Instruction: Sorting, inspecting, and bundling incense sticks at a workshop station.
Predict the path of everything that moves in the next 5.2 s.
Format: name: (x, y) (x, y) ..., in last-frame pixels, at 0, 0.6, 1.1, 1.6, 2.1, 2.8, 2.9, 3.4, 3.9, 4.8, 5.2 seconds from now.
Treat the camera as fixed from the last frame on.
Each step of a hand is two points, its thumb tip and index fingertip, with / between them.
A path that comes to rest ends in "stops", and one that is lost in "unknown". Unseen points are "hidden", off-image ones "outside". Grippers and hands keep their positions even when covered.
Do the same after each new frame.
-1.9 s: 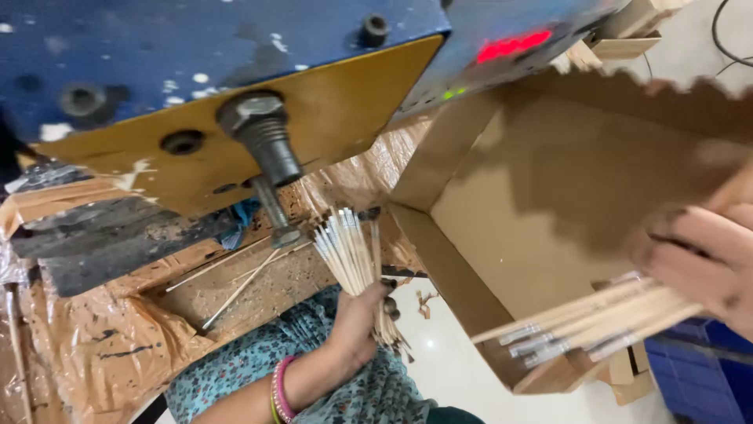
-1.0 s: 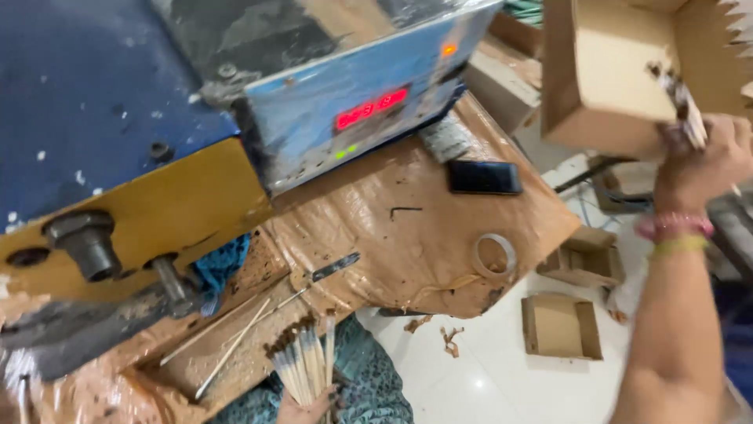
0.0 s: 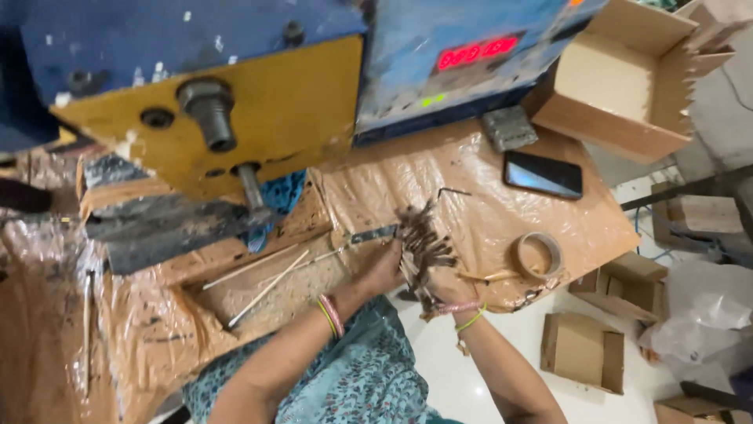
large bundle of wooden brushes: (414, 241) (359, 234) (389, 184) (353, 229) outside outside outside (260, 393) (306, 401) outside outside
small bundle of wooden brushes: (433, 259) (366, 215) (406, 170) (379, 222) stops
small black scraper blade: (374, 234) (385, 220) (454, 207) (439, 230) hidden hidden hidden (282, 389) (453, 297) outside outside
thin wooden brush: (88, 332) (88, 332) (88, 332) (88, 332) (88, 332) (149, 412) (158, 423) hidden hidden hidden hidden
left hand: (424, 266)/(413, 220) (370, 264)/(369, 253) (386, 199)/(381, 200) (363, 253)/(357, 242) outside/(264, 422) outside outside outside/(298, 412) outside/(333, 419) outside outside
right hand: (433, 232)/(425, 203) (386, 225)/(376, 204) (454, 215)/(457, 205) (419, 233)/(415, 223) (138, 340)/(107, 341) (231, 339)/(193, 327) (200, 388)/(170, 364) (258, 414)/(257, 397) (388, 311)/(383, 311) outside outside

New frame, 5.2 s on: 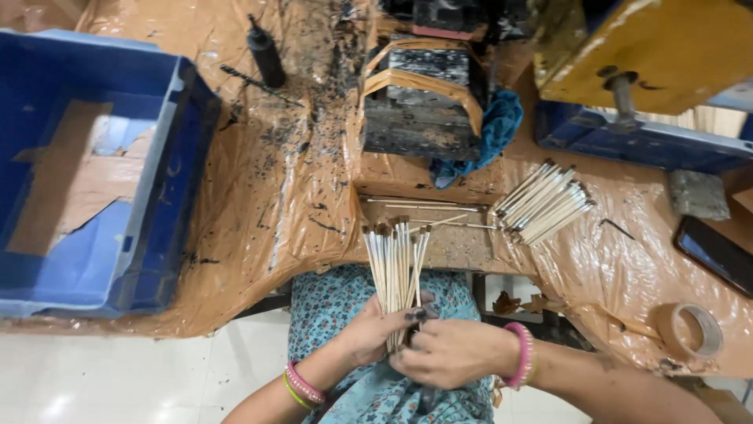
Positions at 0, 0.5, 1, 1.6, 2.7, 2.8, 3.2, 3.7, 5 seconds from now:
large bundle of wooden brushes: (395, 273) (366, 271) (395, 300) (401, 310) (369, 296) (366, 299) (364, 299) (361, 304) (310, 261)
small black scraper blade: (414, 325) (433, 279) (429, 267) (447, 251) (390, 284) (395, 280) (387, 265) (377, 254) (328, 193)
left hand: (416, 318)/(426, 298) (395, 301)/(402, 286) (407, 334)/(420, 312) (403, 352)/(415, 335) (392, 328)/(402, 312) (389, 328)/(399, 311) (385, 325)/(391, 307) (382, 328)/(390, 313) (329, 288)/(335, 286)
right hand: (420, 368)/(400, 352) (422, 298)/(406, 281) (401, 284)/(394, 240) (422, 272)/(406, 259) (376, 297)/(369, 274) (373, 296)/(369, 277) (364, 290)/(361, 274) (354, 287)/(353, 275) (304, 219)/(297, 217)

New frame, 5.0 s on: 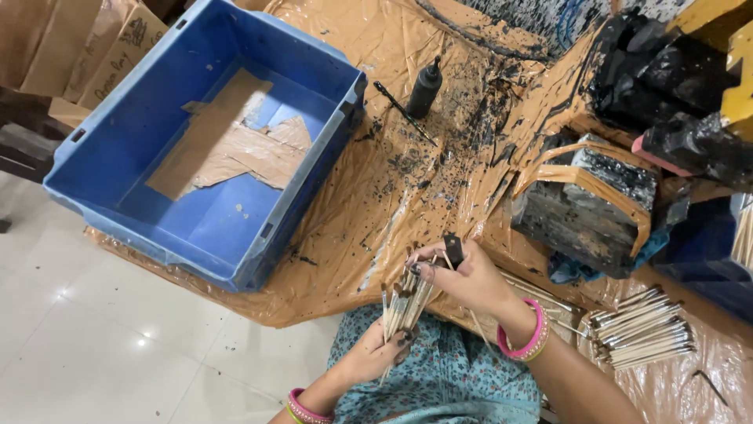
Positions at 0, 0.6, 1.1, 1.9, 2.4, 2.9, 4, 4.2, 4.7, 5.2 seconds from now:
large bundle of wooden brushes: (404, 306) (383, 281) (376, 274) (371, 216) (381, 257) (398, 250) (342, 298) (341, 304) (346, 313) (347, 310)
small black scraper blade: (453, 250) (463, 219) (520, 201) (464, 233) (438, 248) (438, 248) (416, 263) (411, 272) (391, 271) (392, 274)
left hand: (406, 335)/(412, 335) (390, 317)/(400, 304) (391, 301)/(398, 293) (389, 244)/(399, 234) (405, 286)/(410, 265) (378, 309)/(363, 272) (368, 331)/(375, 325) (369, 336)/(374, 326) (368, 345)/(368, 350) (370, 341)/(370, 349)
right hand: (423, 269)/(413, 261) (447, 219)/(443, 232) (467, 195)/(461, 199) (398, 323)/(385, 316) (376, 269)/(389, 216) (376, 293)/(379, 288) (428, 273)/(422, 254) (422, 282)/(415, 269) (407, 296)/(396, 281) (409, 292)/(397, 270)

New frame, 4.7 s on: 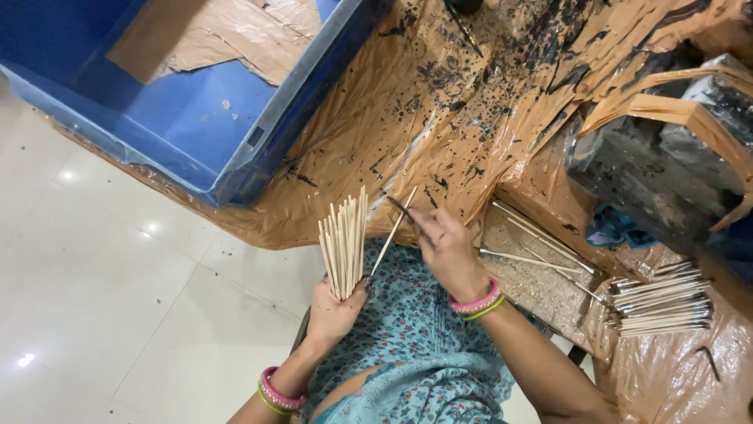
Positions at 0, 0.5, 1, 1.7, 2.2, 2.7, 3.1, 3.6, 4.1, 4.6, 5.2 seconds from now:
large bundle of wooden brushes: (344, 247) (346, 245) (335, 237) (347, 239) (329, 225) (332, 217) (334, 214) (307, 181) (350, 227) (366, 232) (350, 225)
small black scraper blade: (401, 208) (401, 212) (392, 247) (393, 231) (395, 236) (402, 212) (388, 240) (420, 164) (412, 207) (435, 197) (423, 208)
thin wooden brush: (393, 232) (395, 233) (393, 227) (396, 228) (395, 223) (397, 216) (401, 211) (360, 160) (355, 149) stops
left hand: (365, 284)/(363, 289) (368, 281)/(366, 289) (366, 276)/(365, 283) (366, 276)/(362, 282) (361, 267)/(359, 271) (365, 259)/(365, 265) (366, 253)/(363, 268) (334, 216)/(333, 216) (374, 268)/(375, 271) (374, 268)/(370, 275) (378, 269)/(379, 266)
right hand: (416, 239)/(405, 221) (419, 234)/(409, 208) (411, 253)/(393, 232) (407, 247)/(393, 226) (408, 250)/(395, 226) (404, 243)/(392, 219) (405, 239)/(394, 217) (429, 181)/(424, 157) (420, 218)/(413, 207) (443, 208)/(436, 190) (428, 225)/(418, 207)

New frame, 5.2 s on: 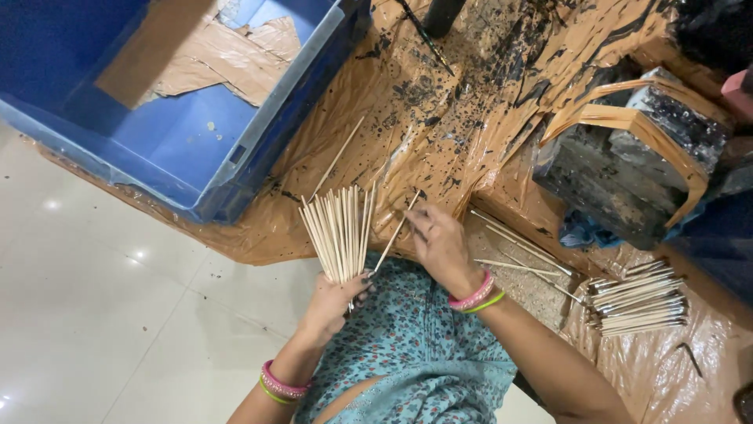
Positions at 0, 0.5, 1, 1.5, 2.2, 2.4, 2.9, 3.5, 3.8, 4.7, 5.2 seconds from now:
large bundle of wooden brushes: (339, 236) (331, 239) (329, 238) (340, 239) (332, 239) (328, 235) (287, 212) (347, 245) (360, 245) (387, 286) (375, 273)
small black scraper blade: (409, 217) (390, 249) (395, 242) (394, 232) (384, 260) (385, 253) (412, 188) (431, 221) (414, 240) (431, 235) (416, 266)
thin wooden brush: (395, 233) (391, 235) (395, 238) (400, 236) (397, 232) (396, 231) (356, 202) (367, 198) stops
thin wooden brush: hidden hidden hidden hidden hidden hidden hidden (409, 242) (408, 241) (414, 244) (424, 245)
left hand: (367, 278)/(369, 275) (367, 279)/(368, 278) (364, 280)/(365, 278) (370, 278)/(369, 282) (363, 278)/(363, 288) (363, 275)/(364, 280) (308, 246)/(308, 241) (368, 286)/(367, 286) (369, 280)/(368, 281) (375, 292)/(373, 284) (374, 285)/(369, 279)
right hand: (414, 233)/(405, 216) (405, 258)/(395, 239) (403, 260)/(392, 240) (407, 260)/(397, 241) (402, 261)/(391, 239) (399, 266)/(386, 243) (422, 201)/(418, 184) (444, 234)/(439, 224) (422, 259)/(412, 237) (425, 262)/(418, 245) (421, 267)/(414, 248)

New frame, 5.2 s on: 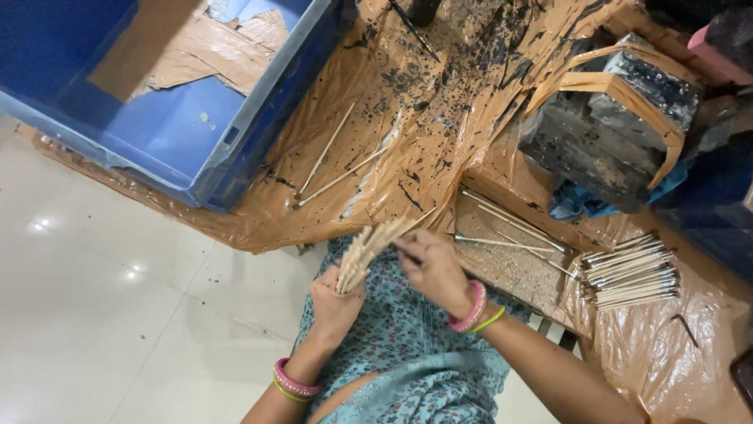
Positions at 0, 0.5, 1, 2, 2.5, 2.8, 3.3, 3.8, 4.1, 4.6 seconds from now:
large bundle of wooden brushes: (362, 256) (345, 238) (347, 241) (379, 266) (318, 183) (282, 202) (346, 232) (336, 229) (349, 233) (375, 253)
small black scraper blade: (401, 246) (382, 262) (412, 240) (411, 227) (410, 220) (418, 212) (411, 213) (380, 243) (373, 244) (409, 202)
thin wooden brush: (411, 227) (408, 235) (402, 241) (417, 222) (359, 159) (334, 147) stops
thin wooden brush: hidden hidden hidden hidden hidden hidden (401, 227) (393, 218) (394, 216) (401, 205)
left hand: (362, 267)/(357, 262) (365, 266)/(364, 269) (367, 267)/(369, 267) (369, 273)/(365, 272) (321, 210)/(313, 216) (320, 234)/(324, 227) (362, 271)/(366, 272) (356, 266)/(355, 271) (360, 266)/(358, 265) (360, 273)/(356, 272)
right hand: (407, 247)/(399, 228) (399, 267)/(395, 248) (404, 258)/(400, 239) (401, 259)/(396, 246) (412, 238)/(408, 218) (430, 233)/(425, 216) (422, 220)/(413, 210) (392, 248)/(382, 227) (389, 253)/(377, 234) (404, 237)/(392, 214)

